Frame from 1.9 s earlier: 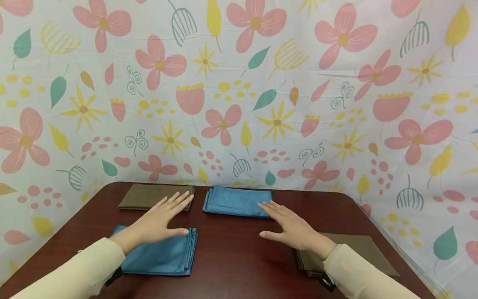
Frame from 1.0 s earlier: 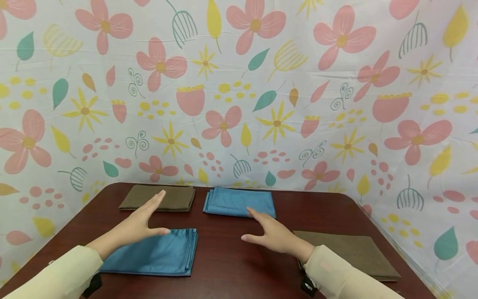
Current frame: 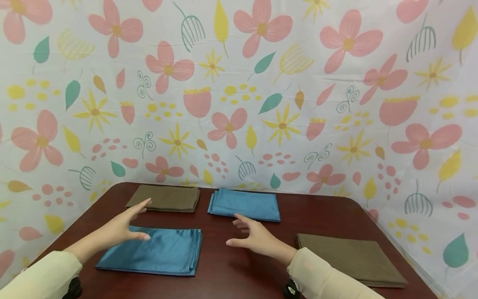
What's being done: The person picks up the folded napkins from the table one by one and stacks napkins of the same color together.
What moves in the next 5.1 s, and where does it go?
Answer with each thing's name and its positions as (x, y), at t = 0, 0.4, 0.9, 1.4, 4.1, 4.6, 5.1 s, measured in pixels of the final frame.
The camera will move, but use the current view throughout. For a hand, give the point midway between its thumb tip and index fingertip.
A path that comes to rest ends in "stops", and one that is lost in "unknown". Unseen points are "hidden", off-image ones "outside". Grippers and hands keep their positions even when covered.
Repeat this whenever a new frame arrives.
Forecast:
folded blue satin napkin: (153, 250) (153, 250) (153, 250) (153, 250) (153, 245) (156, 239) (163, 230)
left hand: (159, 218) (148, 221) (135, 226) (131, 230) unknown
right hand: (239, 225) (231, 231) (224, 235) (218, 235) (204, 236) (210, 228) (215, 222)

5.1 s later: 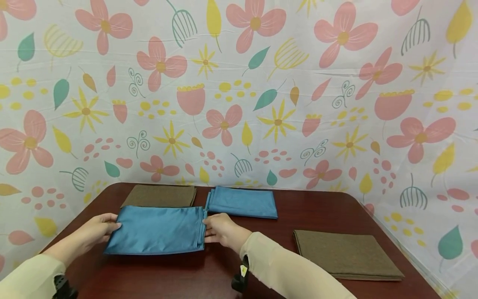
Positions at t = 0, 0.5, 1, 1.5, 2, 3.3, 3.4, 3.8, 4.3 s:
folded blue satin napkin: (158, 230) (170, 222) (183, 213) (198, 201) (210, 189) (235, 191) (236, 191) (238, 195) (240, 198)
left hand: (130, 222) (144, 214) (156, 204) (170, 194) (183, 182) (210, 185) (211, 185) (215, 188) (216, 193)
right hand: (212, 221) (223, 213) (235, 206) (248, 194) (257, 183) (277, 188) (278, 188) (280, 190) (281, 194)

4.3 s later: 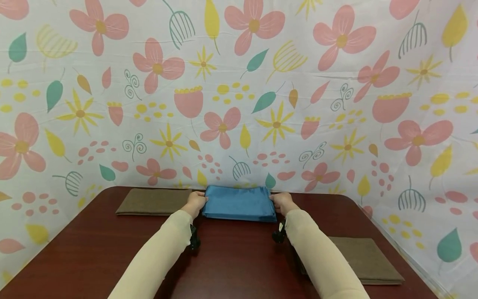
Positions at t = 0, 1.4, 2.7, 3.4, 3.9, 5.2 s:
left hand: (214, 197) (214, 199) (211, 193) (226, 196) (243, 201) (284, 234)
right hand: (279, 197) (280, 199) (286, 195) (293, 192) unknown

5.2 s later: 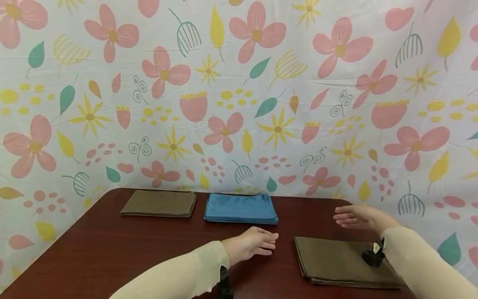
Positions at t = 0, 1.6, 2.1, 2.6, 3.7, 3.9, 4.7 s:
folded olive-brown napkin: (347, 261) (347, 261) (347, 261) (344, 260) (341, 260) (339, 258) (331, 246)
left hand: (284, 236) (302, 246) (306, 247) (309, 248) (303, 247) (301, 246) (293, 234)
right hand: (345, 211) (388, 247) unknown

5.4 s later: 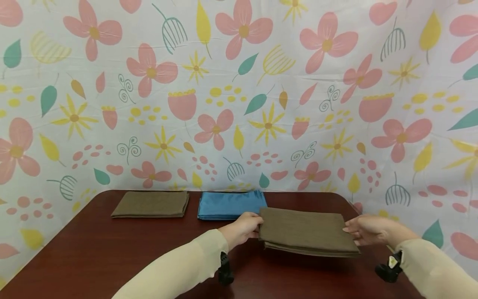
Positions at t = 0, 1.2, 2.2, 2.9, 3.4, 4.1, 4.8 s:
folded olive-brown napkin: (306, 231) (257, 216) (213, 205) (194, 195) (183, 187) (163, 188) (156, 192)
left hand: (271, 218) (224, 204) (182, 195) (167, 187) (155, 178) (136, 178) (130, 183)
right hand: (353, 228) (303, 215) (259, 202) (242, 192) (230, 185) (211, 186) (200, 191)

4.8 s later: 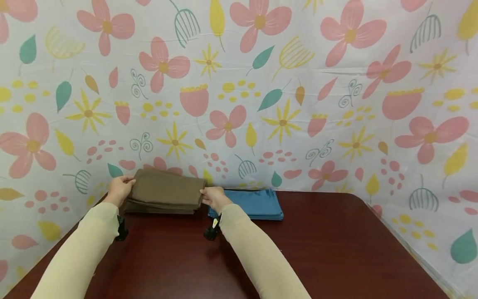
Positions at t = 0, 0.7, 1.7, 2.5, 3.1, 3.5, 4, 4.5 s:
left hand: (141, 179) (141, 184) (141, 192) unknown
right hand: (211, 189) (207, 191) (205, 196) (208, 195) (213, 191) (220, 187) (226, 183) (238, 176)

